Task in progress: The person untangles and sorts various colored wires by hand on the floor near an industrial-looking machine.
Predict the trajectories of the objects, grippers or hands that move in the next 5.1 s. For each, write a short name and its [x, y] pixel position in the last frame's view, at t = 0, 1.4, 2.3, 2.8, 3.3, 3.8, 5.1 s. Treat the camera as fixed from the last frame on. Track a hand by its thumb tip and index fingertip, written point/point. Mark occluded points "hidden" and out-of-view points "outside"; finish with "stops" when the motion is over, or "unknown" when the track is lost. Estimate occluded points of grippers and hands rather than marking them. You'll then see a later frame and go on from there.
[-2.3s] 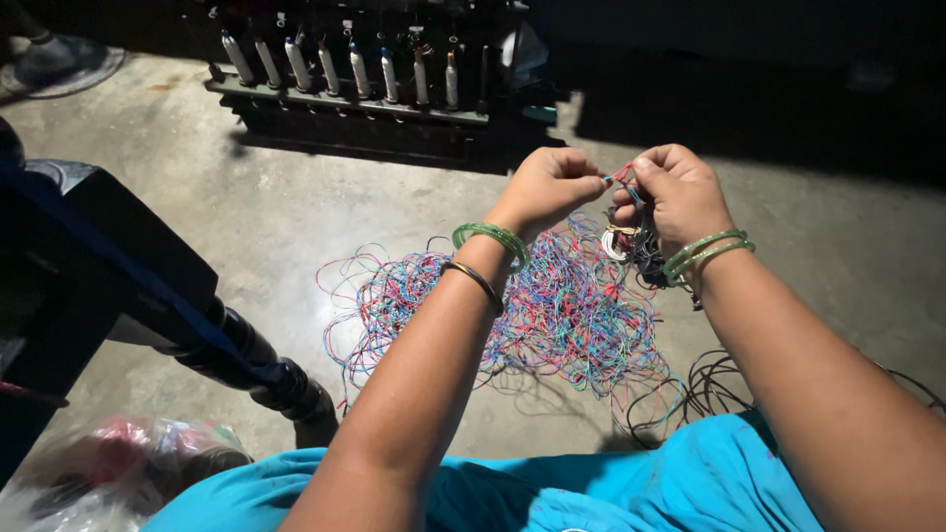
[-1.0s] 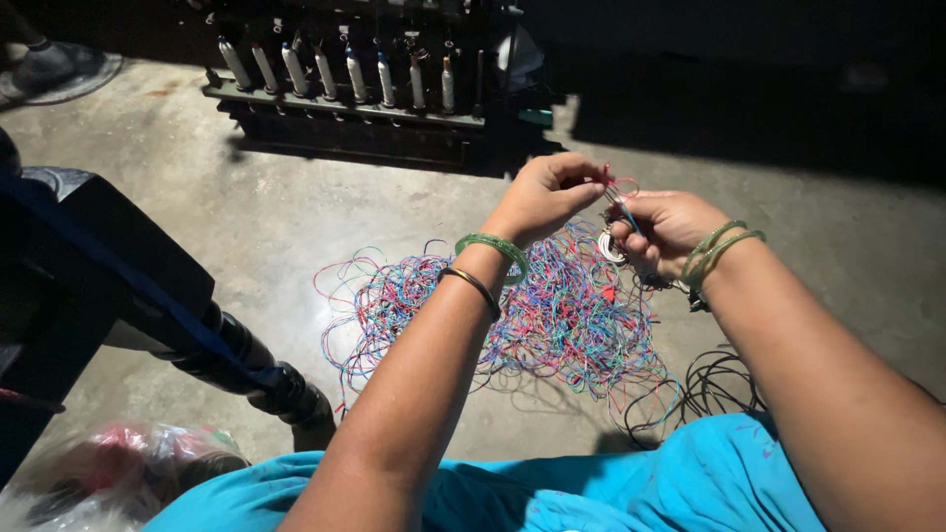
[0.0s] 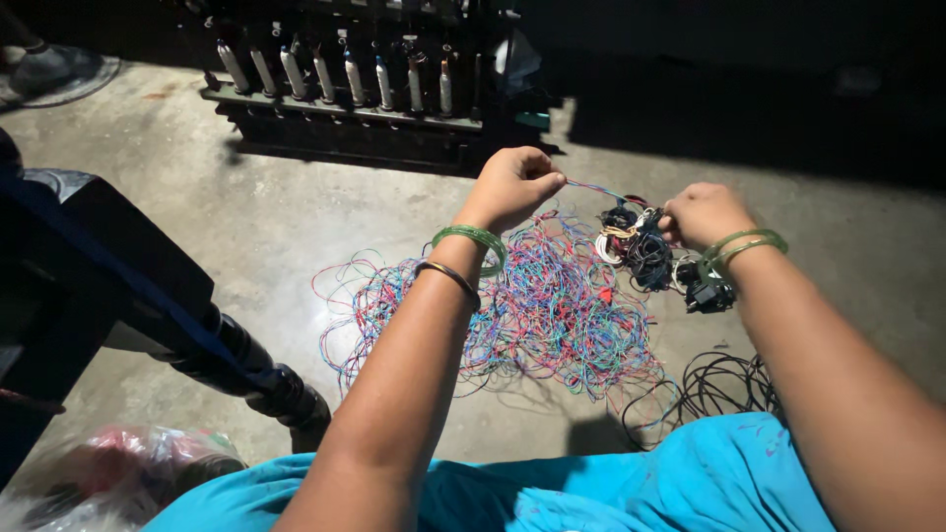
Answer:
red, blue and green wire strands: [609, 194] [602, 221] [596, 191] [589, 229] [582, 178] [587, 168] [602, 198]
left hand: [562, 180]/[554, 181] [596, 221]/[589, 227] [561, 234]/[563, 235] [591, 228]/[592, 232] [547, 167]/[553, 179] [529, 138]/[540, 153] [559, 223]/[559, 238]
right hand: [671, 203]/[663, 211] [614, 224]/[619, 171] [644, 208]/[657, 162] [587, 250]/[561, 184] [611, 184]/[599, 181] [640, 181]/[632, 187] [653, 178]/[653, 179]

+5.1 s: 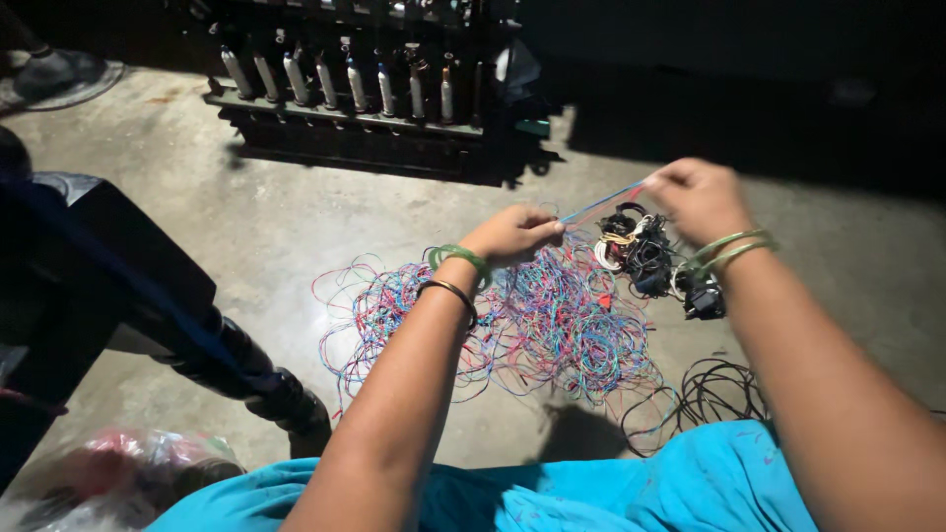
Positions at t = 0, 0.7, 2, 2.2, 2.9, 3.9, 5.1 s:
red, blue and green wire strands: [600, 204] [577, 228] [606, 207] [595, 204] [576, 199] [611, 215] [584, 232]
left hand: [558, 229]/[558, 243] [578, 245]/[586, 220] [564, 218]/[559, 202] [593, 220]/[586, 214] [523, 176]/[523, 183] [593, 217]/[598, 216] [573, 238]/[573, 244]
right hand: [650, 184]/[651, 185] [582, 248]/[579, 199] [620, 197]/[616, 207] [607, 204]/[602, 212] [618, 203]/[612, 206] [636, 204]/[626, 202] [631, 234]/[637, 186]

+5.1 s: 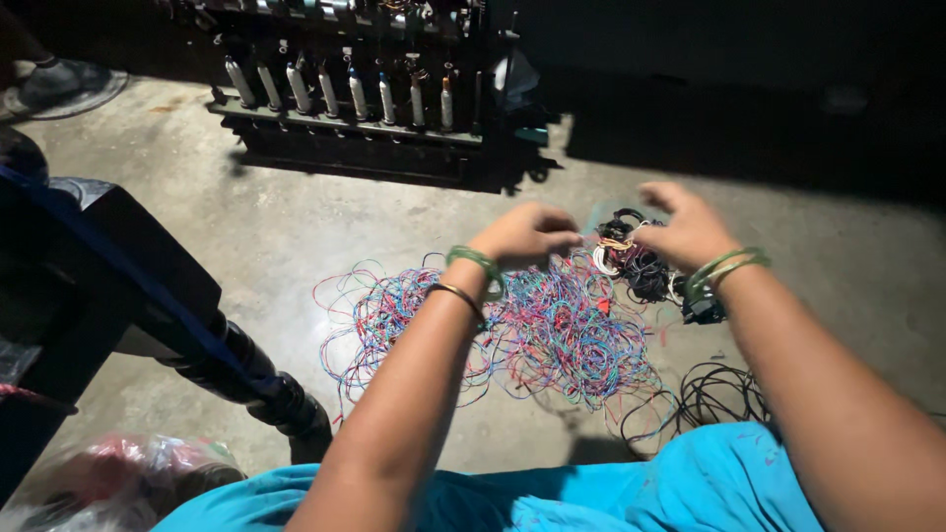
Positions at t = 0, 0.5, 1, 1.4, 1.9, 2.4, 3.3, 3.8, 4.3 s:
red, blue and green wire strands: [588, 233] [590, 225] [611, 203] [610, 234] [601, 216] [619, 195] [642, 193] [604, 219] [610, 184]
left hand: [577, 239]/[577, 245] [573, 240]/[579, 228] [551, 230]/[556, 229] [558, 216]/[564, 226] [590, 200]/[594, 206] [552, 233]/[547, 231] [547, 220]/[546, 232] [599, 213]/[595, 216] [561, 213]/[553, 210]
right hand: [635, 236]/[641, 188] [602, 222]/[601, 225] [669, 182]/[674, 185] [680, 208]/[690, 198] [600, 244]/[594, 251] [691, 175]/[696, 186] [741, 165]/[748, 172] [595, 232]/[590, 226] [666, 165]/[663, 173]

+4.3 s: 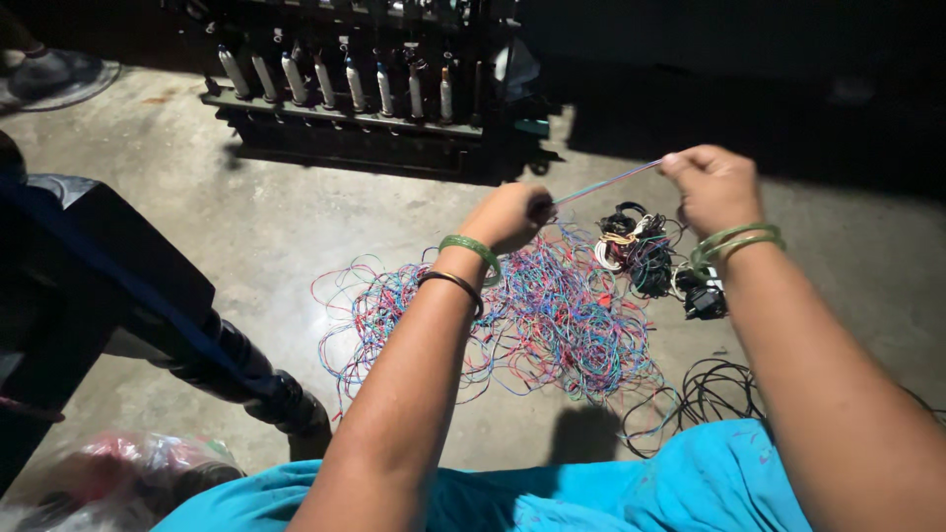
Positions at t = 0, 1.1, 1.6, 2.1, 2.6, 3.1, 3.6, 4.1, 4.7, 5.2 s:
red, blue and green wire strands: [606, 182] [597, 195] [586, 189] [606, 208] [607, 190] [624, 197] [598, 211] [604, 211] [605, 208] [597, 204]
left hand: [557, 211]/[549, 208] [563, 179]/[569, 196] [529, 165]/[532, 197] [564, 224]/[575, 200] [571, 188]/[567, 196] [577, 202]/[577, 209] [585, 206]/[589, 205] [594, 200]/[584, 202] [585, 192]/[591, 202] [557, 200]/[557, 186]
right hand: [662, 162]/[659, 171] [629, 201]/[619, 207] [651, 188]/[650, 194] [668, 176]/[662, 190] [661, 168]/[641, 193] [706, 156]/[676, 175] [621, 226]/[611, 198] [621, 197]/[611, 211] [652, 163]/[601, 190] [645, 191]/[631, 171]

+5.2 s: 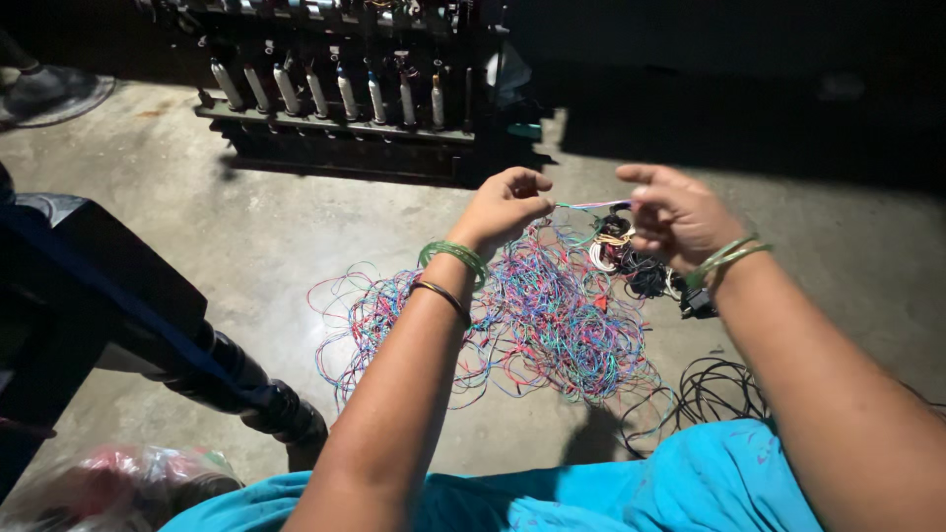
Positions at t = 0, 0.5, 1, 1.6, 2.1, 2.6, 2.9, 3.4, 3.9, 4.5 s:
red, blue and green wire strands: [588, 205] [578, 210] [580, 217] [580, 205] [595, 195] [573, 187] [545, 202] [538, 193] [575, 204] [571, 200]
left hand: [549, 202]/[549, 189] [556, 201]/[553, 206] [576, 210]/[570, 219] [570, 207]/[564, 220] [586, 200]/[592, 211] [525, 176]/[534, 184] [491, 189]/[500, 197] [544, 179]/[554, 190] [550, 183]/[554, 195] [542, 196]/[548, 197]
right hand: [636, 192]/[621, 173] [627, 241]/[619, 224] [585, 222]/[577, 211] [601, 199]/[598, 195] [604, 210]/[615, 193] [651, 170]/[639, 176] [682, 186]/[664, 201] [595, 247]/[589, 212] [619, 195]/[609, 200] [614, 213]/[614, 215]

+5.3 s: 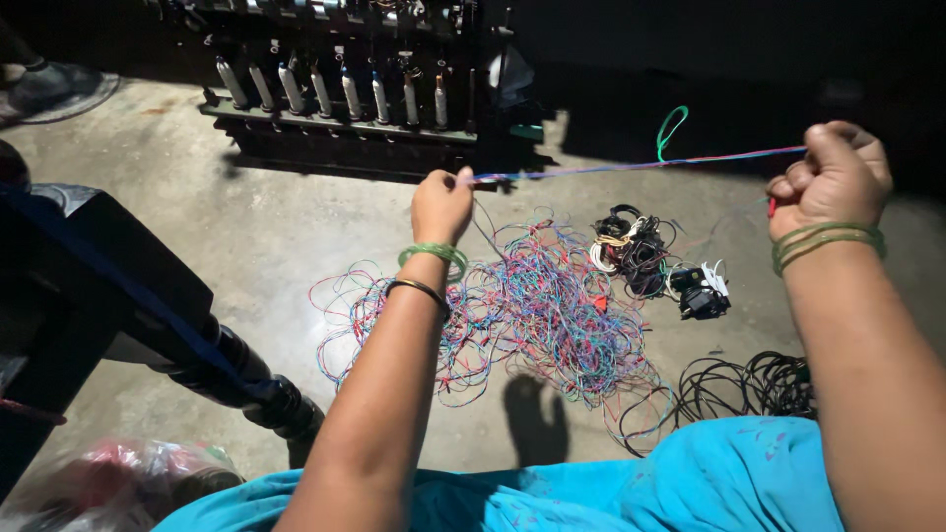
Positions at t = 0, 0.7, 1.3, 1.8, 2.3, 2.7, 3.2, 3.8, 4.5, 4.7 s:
red, blue and green wire strands: [639, 166] [580, 203] [634, 175] [602, 214] hidden hidden hidden hidden hidden hidden
thin multicolored wire strands: hidden hidden hidden hidden hidden [480, 339] [444, 235] [400, 232] [481, 267] [494, 256]
left hand: [471, 166]/[461, 187] [571, 188]/[555, 184] [556, 226]/[544, 229] [513, 302]/[505, 299] [495, 373]/[499, 362] [481, 355]/[481, 355] [433, 237]/[430, 233] [377, 213]/[371, 215] [467, 253]/[463, 217] [493, 256]/[491, 258]
right hand: [814, 132]/[836, 128] [605, 237]/[581, 193] [786, 97]/[757, 127] [632, 211]/[632, 224] [561, 267]/[568, 259] [545, 291]/[552, 280] [517, 317]/[518, 280] [505, 310]/[519, 274] [491, 268]/[498, 275] [502, 260]/[507, 269]

